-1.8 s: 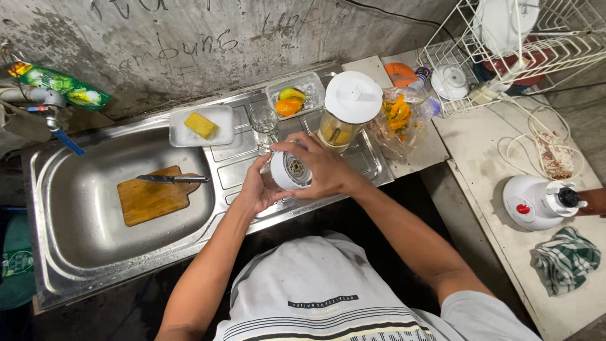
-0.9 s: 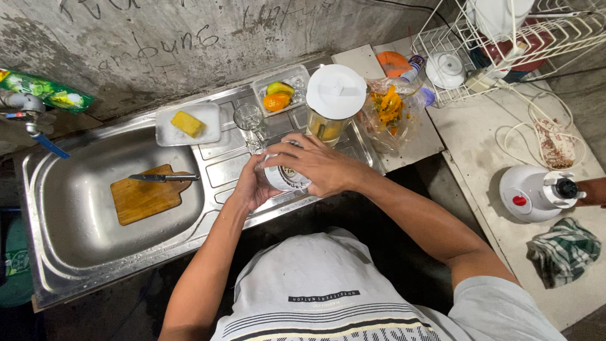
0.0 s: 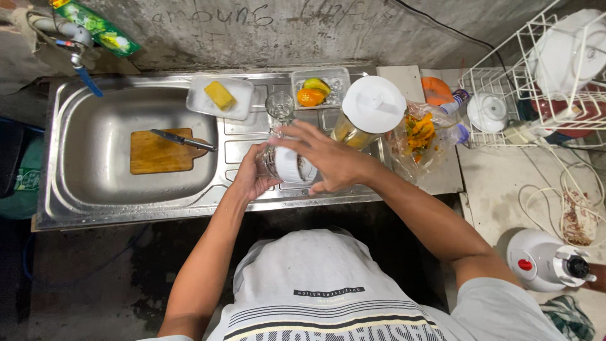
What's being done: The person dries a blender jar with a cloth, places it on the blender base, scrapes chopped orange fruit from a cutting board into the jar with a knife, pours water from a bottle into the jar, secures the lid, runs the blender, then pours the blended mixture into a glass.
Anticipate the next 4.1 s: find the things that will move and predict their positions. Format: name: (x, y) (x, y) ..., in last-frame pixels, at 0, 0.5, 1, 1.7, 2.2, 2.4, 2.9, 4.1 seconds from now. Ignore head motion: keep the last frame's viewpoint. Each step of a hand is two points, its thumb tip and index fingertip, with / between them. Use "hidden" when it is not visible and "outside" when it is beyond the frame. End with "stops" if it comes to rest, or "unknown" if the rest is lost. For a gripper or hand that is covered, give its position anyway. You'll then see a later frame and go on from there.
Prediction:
small clear grinder cup: (270, 163) (239, 162) (184, 170) (241, 190) (297, 185) (296, 177) (294, 176) (332, 159)
white round blade base: (294, 165) (289, 162) (252, 160) (246, 165) stops
white blender lid with stirrer: (374, 104) (374, 104) (374, 104) (374, 104) (374, 104) (374, 104) (374, 104) (356, 111)
left hand: (263, 143)/(284, 151) (228, 145)/(250, 155) (176, 152)/(211, 162) (238, 168)/(259, 177) (274, 174)/(285, 178) (259, 181)/(268, 190) (262, 165)/(270, 157) (381, 131)/(390, 99)
right hand: (312, 196)/(273, 138) (265, 167)/(271, 137) (230, 174)/(251, 145) (272, 189)/(271, 157) (290, 205)/(305, 160) (289, 198)/(303, 155) (290, 205)/(298, 153) (389, 99)/(381, 104)

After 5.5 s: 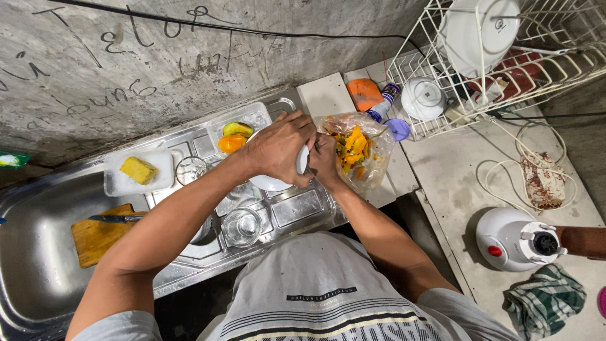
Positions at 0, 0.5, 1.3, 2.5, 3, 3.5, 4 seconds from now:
white blender lid with stirrer: (280, 161) (278, 161) (283, 155) (279, 163) (223, 156) (77, 248) outside
clear blender jar: (282, 189) (281, 188) (281, 183) (280, 181) (273, 166) (255, 179) (255, 179)
left hand: (304, 178)/(305, 145) (301, 178)/(305, 145) (297, 185)/(301, 127) (288, 188)/(293, 135) (239, 180)/(232, 120) (41, 262)/(72, 199) outside/(12, 267)
right hand: (305, 138)/(303, 147) (307, 140)/(308, 148) (306, 134)/(300, 143) (298, 139)/(294, 142) (301, 137)/(304, 147) (182, 246)/(174, 209) (68, 260)/(62, 251)

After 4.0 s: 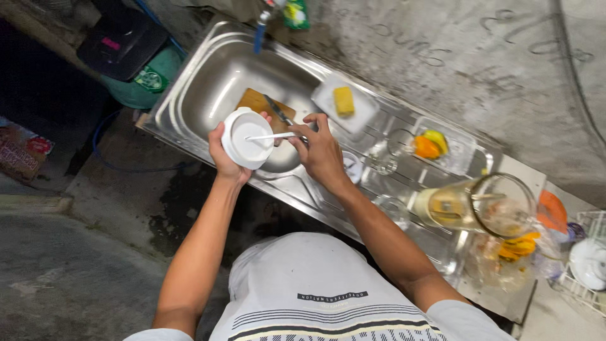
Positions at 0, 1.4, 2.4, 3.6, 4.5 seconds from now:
small clear grinder cup: (390, 212) (390, 212) (379, 200) (418, 189) (433, 191)
white blender lid with stirrer: (248, 138) (227, 131) (336, 122) stops
clear blender jar: (469, 206) (469, 206) (460, 187) (498, 194) (518, 199)
left hand: (220, 123)/(253, 111) (233, 141)/(231, 134) (391, 224)/(387, 178) (432, 218)/(423, 168) (453, 224)/(442, 168)
right hand: (290, 140)/(290, 130) (267, 169)/(266, 163) (505, 198)/(487, 204) (512, 178)/(533, 199) (507, 178)/(532, 191)

